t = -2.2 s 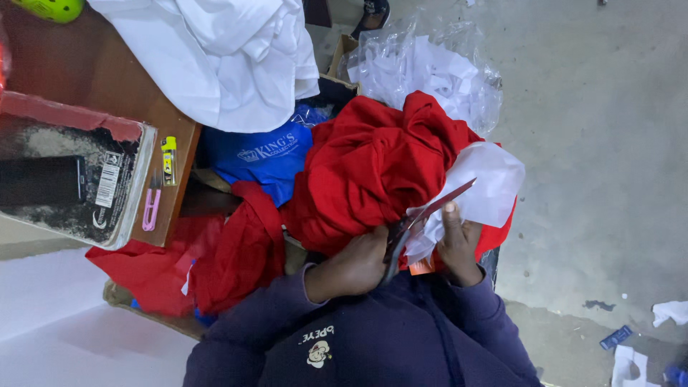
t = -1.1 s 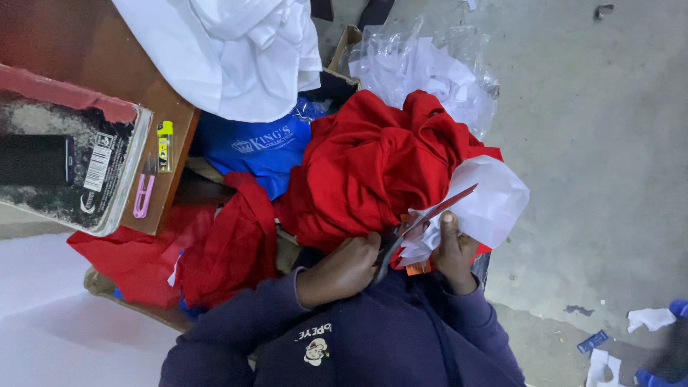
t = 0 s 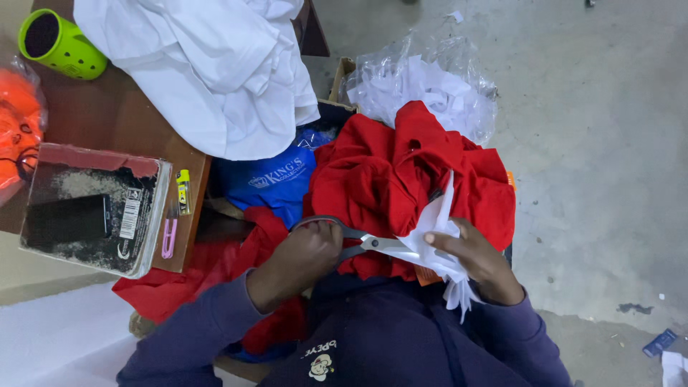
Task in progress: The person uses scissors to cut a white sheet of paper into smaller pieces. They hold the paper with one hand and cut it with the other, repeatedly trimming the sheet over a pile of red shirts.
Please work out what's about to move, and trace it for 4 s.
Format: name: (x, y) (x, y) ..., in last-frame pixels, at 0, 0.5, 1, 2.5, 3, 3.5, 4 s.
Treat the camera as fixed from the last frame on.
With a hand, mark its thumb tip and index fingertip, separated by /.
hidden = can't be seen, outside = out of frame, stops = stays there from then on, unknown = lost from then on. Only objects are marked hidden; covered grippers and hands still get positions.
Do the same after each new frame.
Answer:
large black-handled scissors: (369, 242) (364, 248) (387, 256) (380, 258) (402, 232) (349, 208) (366, 188)
white paper backing sheet: (441, 245) (464, 238) (456, 249) (439, 237) (408, 236) (477, 263) (439, 264)
red polo shirt with orange tag: (400, 181) (395, 184) (397, 184) (386, 185) (390, 177) (396, 199) (398, 192)
left hand: (334, 240)/(328, 231) (336, 268)/(337, 257) (354, 277)/(358, 265) (350, 285)/(349, 275) (374, 266)/(372, 252) (355, 242)/(344, 237) (362, 232)/(355, 207)
right hand: (426, 241)/(423, 240) (453, 249)/(451, 238) (444, 265)/(444, 257) (412, 258)/(412, 248) (394, 272)/(392, 251) (484, 233)/(481, 246) (416, 227)/(411, 227)

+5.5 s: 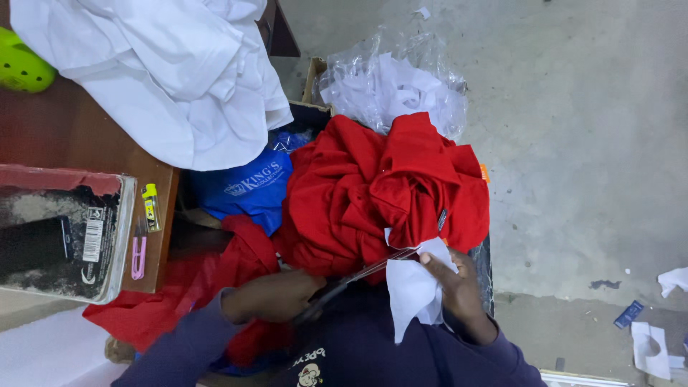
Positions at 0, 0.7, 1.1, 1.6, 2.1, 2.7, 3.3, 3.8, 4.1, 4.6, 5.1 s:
large black-handled scissors: (346, 281) (380, 262) (428, 191) (125, 278) (107, 355) (335, 295) (309, 349) (306, 272) (299, 181) (319, 182) (301, 196)
white paper backing sheet: (414, 288) (401, 300) (419, 301) (468, 280) (448, 221) (411, 159) (407, 158) (386, 153) hidden hidden hidden
red polo shirt with orange tag: (382, 193) (376, 189) (358, 192) (267, 219) (128, 377) stops
red polo shirt with black tag: hidden hidden hidden (338, 315) (338, 315) (338, 315) (338, 315) (338, 315) (335, 249) (352, 207) (356, 209)
white paper backing sheet: hidden hidden hidden hidden hidden hidden hidden hidden hidden (365, 206) (379, 246)
left hand: (320, 310)/(311, 307) (353, 284)/(349, 281) (420, 223)/(394, 178) (218, 249)/(207, 223) (149, 384)/(152, 373) (350, 291)/(353, 289) (340, 281)/(345, 279) (329, 270)/(336, 268) (324, 210)/(328, 207) (347, 214)/(337, 204) (331, 246)/(330, 227)
right hand: (421, 256)/(433, 275) (408, 264)/(429, 283) (424, 265)/(428, 278) (466, 252)/(461, 250) (441, 203)/(437, 192) (423, 149)/(429, 148) (373, 182)/(381, 168) (393, 199)/(396, 172) (430, 179)/(423, 174) (357, 281)/(360, 275) (376, 245)/(364, 229)

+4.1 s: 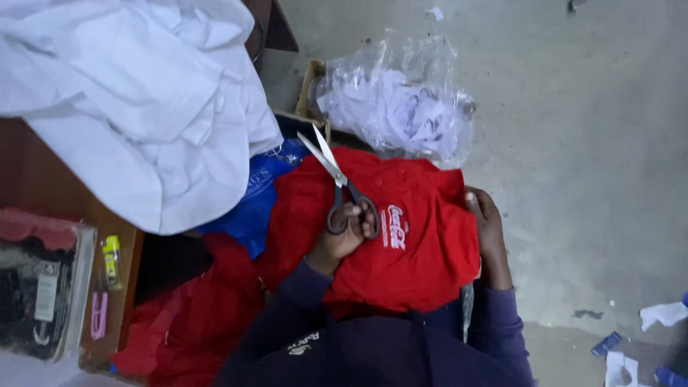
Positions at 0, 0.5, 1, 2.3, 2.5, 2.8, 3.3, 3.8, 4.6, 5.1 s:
large black-handled scissors: (341, 180) (362, 180) (338, 196) (318, 159) (297, 191) (397, 201) (375, 185) (427, 194) (436, 146) (373, 300)
red polo shirt with black tag: (382, 231) (399, 198) (399, 204) (392, 178) (377, 199) (347, 201) (371, 185) (391, 184) (397, 177) (412, 178)
white paper backing sheet: hidden (403, 208) (413, 247) (401, 205) (416, 184) (434, 180) (436, 224) (444, 226) (446, 233) (474, 201)
left hand: (361, 210)/(365, 207) (384, 214)/(376, 203) (361, 248)/(361, 230) (348, 183)/(336, 173) (363, 222)/(360, 211) (420, 237)/(417, 226) (396, 223)/(386, 210) (442, 231)/(428, 218) (433, 181)/(427, 161) (348, 315)/(344, 317)
right hand: (469, 190)/(462, 187) (388, 279)/(390, 273) (411, 246)/(400, 229) (444, 223)/(445, 216) (455, 190)/(453, 204) (474, 182)/(472, 205) (454, 241)/(488, 216) (440, 229)/(425, 211) (447, 237)/(440, 245) (482, 202)/(468, 191)

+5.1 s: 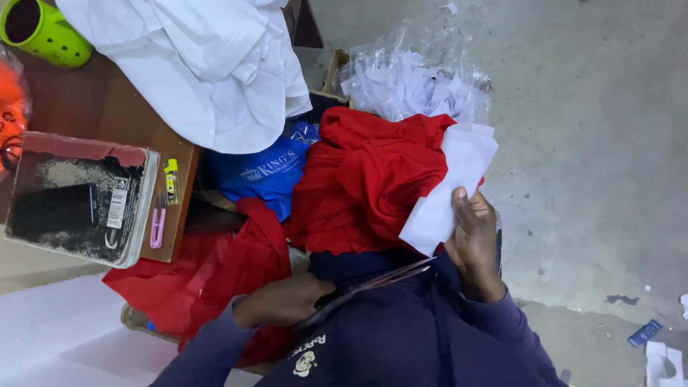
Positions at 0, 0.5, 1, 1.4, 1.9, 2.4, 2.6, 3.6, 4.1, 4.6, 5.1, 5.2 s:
large black-handled scissors: (353, 291) (361, 267) (366, 257) (372, 259) (367, 262) (375, 258) (379, 258) (394, 239) (371, 251) (374, 263) (389, 260) (388, 263)
red polo shirt with black tag: (371, 177) (370, 178) (361, 175) stops
white paper backing sheet: (451, 188) (450, 200) (451, 199) (458, 199) (460, 200) (451, 198) (452, 198) (432, 223) (426, 249) (445, 236) (437, 239) (435, 242)
left hand: (327, 308)/(324, 310) (342, 303)/(332, 298) (346, 289)/(338, 279) (347, 288)/(346, 277) (341, 291)/(346, 281) (351, 282)/(353, 280) (357, 283)/(356, 281) (381, 274)/(377, 268) (333, 255)/(327, 248) (343, 287)/(346, 273) (348, 290)/(356, 270) (355, 290)/(354, 279)
right hand: (460, 190)/(446, 177) (450, 210)/(441, 198) (443, 216)/(433, 219) (453, 217)/(443, 219) (449, 224)/(443, 232) (437, 227)/(431, 234) (439, 228)/(433, 236) (405, 245)/(407, 244) (496, 221)/(426, 218) (449, 233)/(444, 242) (435, 251)/(429, 252) (434, 255)/(430, 252)

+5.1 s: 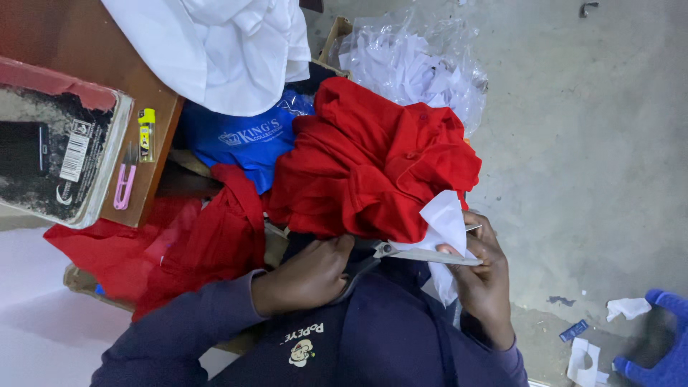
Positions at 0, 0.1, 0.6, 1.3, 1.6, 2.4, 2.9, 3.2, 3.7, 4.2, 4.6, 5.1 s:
large black-handled scissors: (384, 249) (382, 253) (393, 260) (480, 201) (451, 232) (326, 257) (352, 259) (359, 255) (356, 242) (349, 246) (339, 253) (337, 254)
red polo shirt with black tag: (371, 161) (373, 161) (376, 165) (407, 154) (398, 163) (377, 168) (364, 168) (364, 166) (370, 166) (372, 171) (369, 172) (362, 173)
white paper backing sheet: (444, 236) (440, 238) (425, 221) (437, 250) (427, 264) (456, 229) (443, 244) (431, 250) (418, 253) (396, 270) (378, 248) (364, 249)
left hand: (338, 276)/(348, 257) (346, 277)/(345, 265) (356, 261)/(354, 256) (444, 216)/(461, 199) (417, 250)/(431, 233) (295, 276)/(295, 275) (317, 283)/(316, 269) (323, 282)/(321, 266) (324, 258)/(319, 244) (312, 245)/(301, 238) (312, 284)/(307, 270) (305, 282)/(302, 279)
right hand: (442, 249)/(434, 248) (438, 252)/(433, 248) (421, 259)/(423, 246) (484, 214)/(413, 224) (425, 231)/(403, 233) (445, 223)/(449, 208) (423, 255)/(427, 233) (408, 267)/(410, 253) (397, 261)/(405, 248) (401, 267)/(402, 268) (379, 277)/(384, 272) (379, 271)/(362, 263)

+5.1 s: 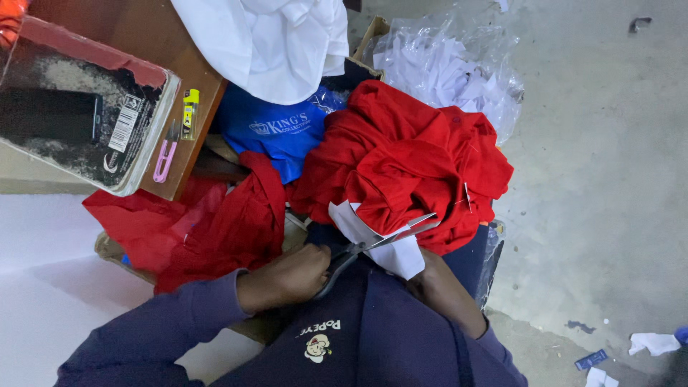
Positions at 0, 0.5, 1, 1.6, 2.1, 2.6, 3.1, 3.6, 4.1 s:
large black-handled scissors: (358, 248) (397, 196) (322, 167) (168, 196) (420, 198) (352, 117) (401, 112) (393, 161) (379, 138)
red polo shirt with black tag: (403, 163) (420, 174) (487, 193) (321, 258) stops
white paper backing sheet: (387, 245) (391, 253) (427, 271) (423, 275) (438, 283) (438, 272) (457, 186) (474, 92) (478, 74)
narrow blue fabric strip: hidden hidden hidden (368, 129) (368, 129) (371, 125) (454, 147) (488, 88) (467, 75)
left hand: (324, 272)/(321, 269) (366, 230)/(368, 191) (339, 192)/(329, 167) (199, 242)/(196, 229) (398, 210)/(402, 184) (345, 142)/(339, 136) (405, 151)/(400, 123) (401, 196)/(396, 189) (396, 174)/(395, 170)
right hand: (400, 269)/(384, 259) (403, 271)/(396, 265) (465, 256)/(466, 253) (396, 262)/(403, 262) (407, 282)/(402, 276) (413, 246)/(409, 240) (444, 151)/(439, 152) (477, 113)/(471, 90) (495, 102)/(490, 101)

